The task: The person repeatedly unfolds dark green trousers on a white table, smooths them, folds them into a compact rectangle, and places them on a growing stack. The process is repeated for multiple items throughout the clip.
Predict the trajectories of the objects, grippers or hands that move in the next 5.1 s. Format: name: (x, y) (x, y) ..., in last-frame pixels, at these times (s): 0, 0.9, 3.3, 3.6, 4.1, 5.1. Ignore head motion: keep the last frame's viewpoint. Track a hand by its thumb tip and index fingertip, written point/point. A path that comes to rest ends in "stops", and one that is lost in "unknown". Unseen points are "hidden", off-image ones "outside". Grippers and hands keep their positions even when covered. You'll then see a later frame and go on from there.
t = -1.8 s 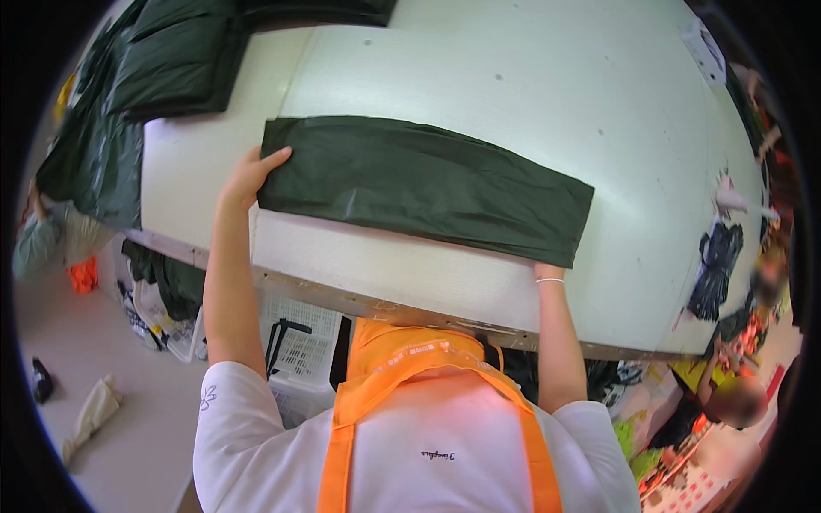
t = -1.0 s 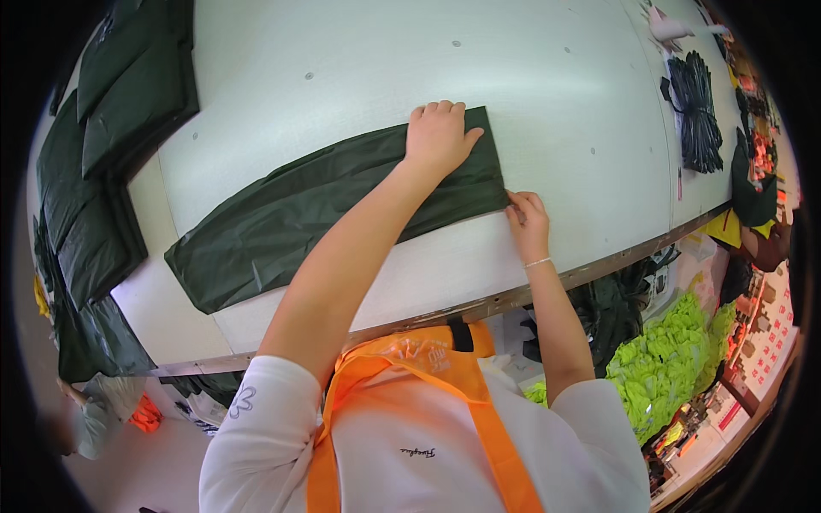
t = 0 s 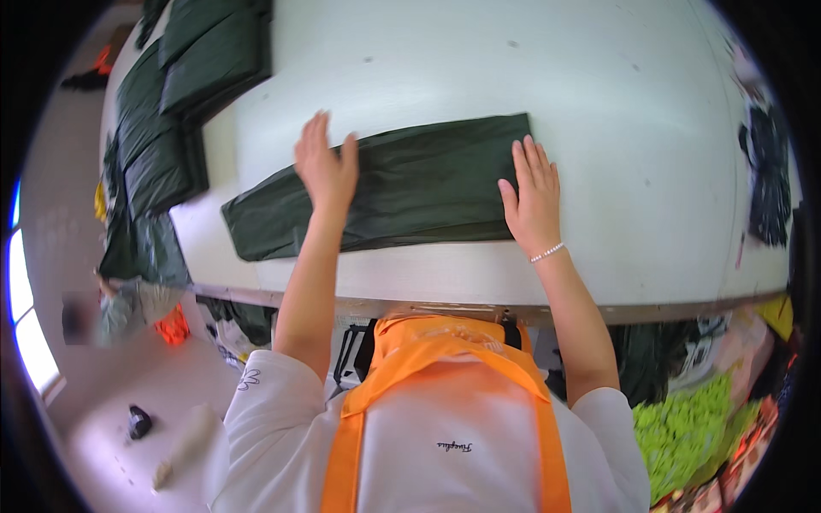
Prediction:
dark green trousers: (385, 186) (344, 194) (182, 66) (201, 53) (203, 46) (203, 46)
left hand: (352, 135)/(327, 114) (364, 182)/(353, 155) (146, 100)/(150, 82) (160, 84)/(156, 77) (338, 119)/(320, 85) (602, 314)/(629, 291)
right hand: (504, 180)/(516, 146) (452, 180)/(451, 164) (228, 51)/(238, 13) (213, 58)/(225, 28) (480, 163)/(483, 147) (642, 321)/(642, 319)

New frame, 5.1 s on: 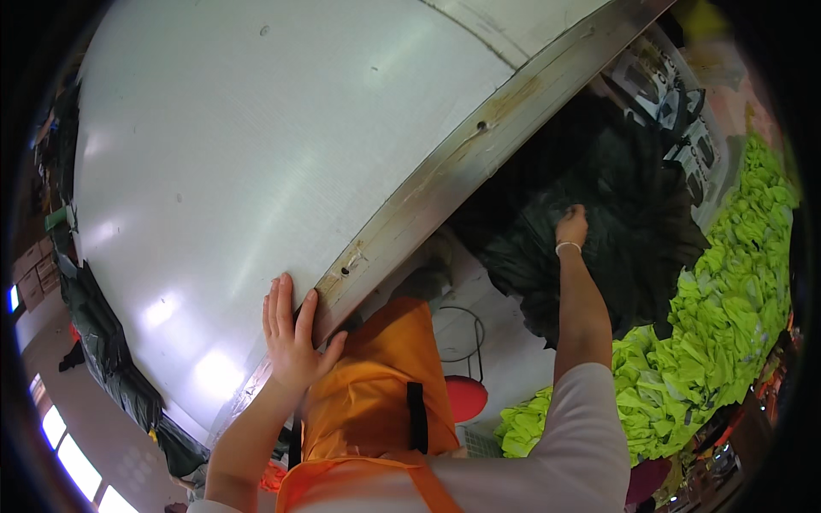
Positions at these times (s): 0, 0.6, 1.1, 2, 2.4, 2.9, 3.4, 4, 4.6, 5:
dark green trousers: (584, 212) hidden (175, 358) (206, 348) (196, 372) (174, 352) (176, 349) (177, 282) (181, 315) (128, 329)
left hand: (336, 333)/(311, 291) (274, 322)/(288, 271) (170, 401)/(182, 376) (201, 437)/(192, 443) (201, 382)/(182, 376) (194, 383)/(172, 378) (204, 371)/(180, 368) (207, 386)/(183, 368) stops

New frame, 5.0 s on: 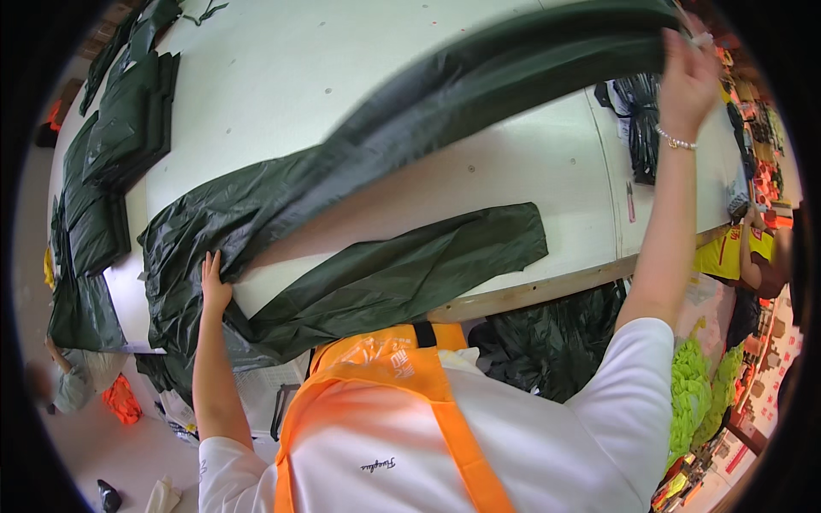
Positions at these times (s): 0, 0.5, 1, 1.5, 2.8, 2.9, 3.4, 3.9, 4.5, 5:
dark green trousers: (333, 186) (305, 188) (288, 224) (330, 239) (369, 145) (372, 150) (399, 146) (405, 162) (340, 210) (286, 212)
left hand: (221, 286)/(217, 250) (240, 269)/(219, 241) (197, 351)/(209, 358) (175, 345)/(177, 335) (180, 242)/(164, 235) (245, 258)/(213, 242) (249, 267)/(231, 242) (239, 291)/(221, 262) (250, 306)/(236, 294) (168, 269)/(150, 267)
right hand: (639, 39)/(637, 41) (661, 61)/(652, 51) (577, 245)/(578, 243) (632, 187)/(613, 189) (613, 69)/(614, 81) (574, 102)/(576, 101) (590, 54)/(591, 59) outside (579, 176)/(588, 179) (472, 105)/(481, 86)

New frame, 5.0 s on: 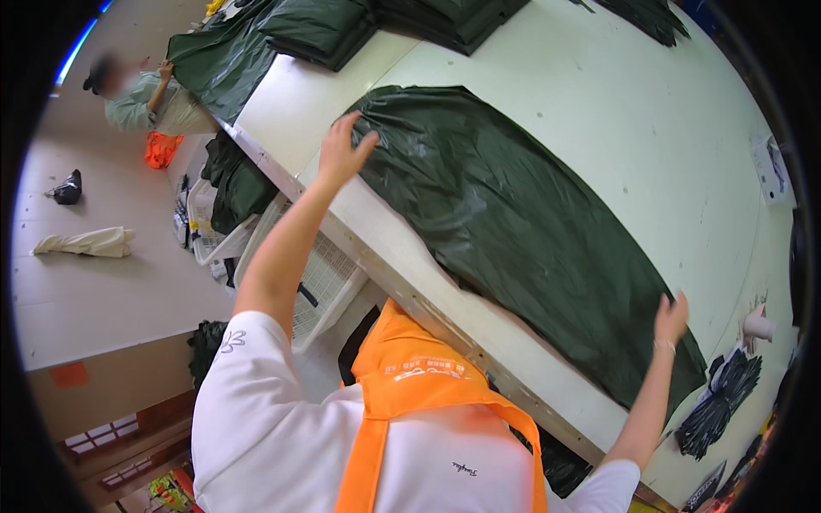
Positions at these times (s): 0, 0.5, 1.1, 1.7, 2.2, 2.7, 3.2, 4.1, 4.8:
dark green trousers: (526, 231) (479, 183) (446, 194) (473, 168) (475, 186) (454, 195) (449, 191) (547, 257) (588, 327)
left hand: (375, 138)/(357, 114) (409, 89)/(402, 93) (330, 128)/(367, 111) (359, 90)/(377, 96) (355, 97)/(369, 95) (343, 118)/(359, 108) (331, 122)/(345, 117) (509, 275)/(537, 244) (477, 304)/(505, 279)
right hand: (666, 297)/(681, 292) (534, 169)/(540, 181) (519, 201)/(536, 215) (538, 178)/(556, 157) (437, 250)/(446, 236) (479, 186)/(485, 190) (519, 174)/(525, 175) (548, 271)/(578, 263) (684, 377)/(686, 397)

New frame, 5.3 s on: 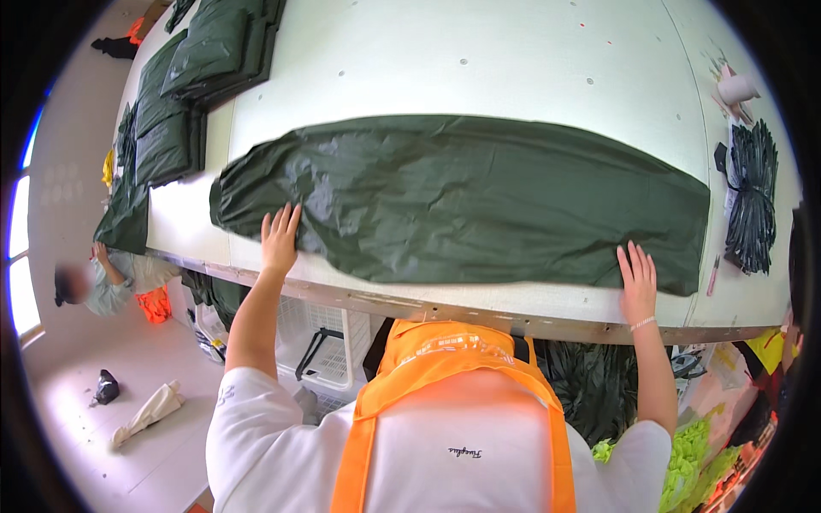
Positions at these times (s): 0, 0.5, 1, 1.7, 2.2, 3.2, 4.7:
dark green trousers: (455, 203) (420, 231) (400, 240) (333, 240) (374, 241) (504, 233) (298, 197)
left hand: (287, 239)/(297, 206) (275, 266)/(285, 250) (289, 230)/(287, 228) (239, 263)/(232, 250) (337, 254)/(320, 221) (399, 223)/(396, 186) (211, 201)/(221, 200)
right hand: (634, 280)/(622, 248) (628, 282)/(619, 274) (633, 227)/(639, 193) (353, 245)/(338, 216) (338, 250)/(326, 221) (652, 242)/(672, 227) (370, 220)/(375, 197)

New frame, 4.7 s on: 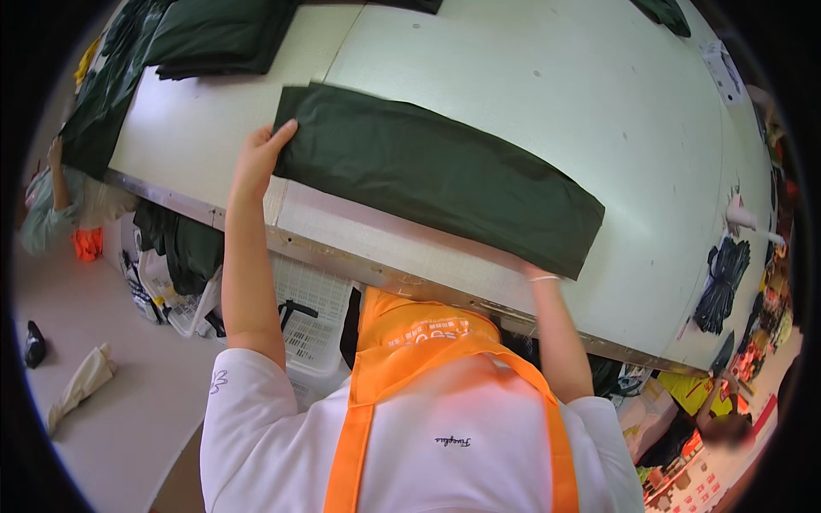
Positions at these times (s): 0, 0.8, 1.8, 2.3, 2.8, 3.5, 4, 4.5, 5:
dark green trousers: (436, 173) (453, 163) (514, 183) (532, 199) (561, 207) outside outside outside hidden
left hand: (299, 124)/(305, 128) (377, 97)/(380, 68) (489, 244)/(481, 235) (548, 207)/(545, 177) (548, 166)/(512, 149) unknown
right hand: (503, 229)/(512, 208) (563, 221)/(580, 198) (564, 144)/(558, 144) (543, 249)/(571, 222) (585, 269)/(602, 261) outside outside (578, 376)/(584, 379) (553, 364)/(560, 360)

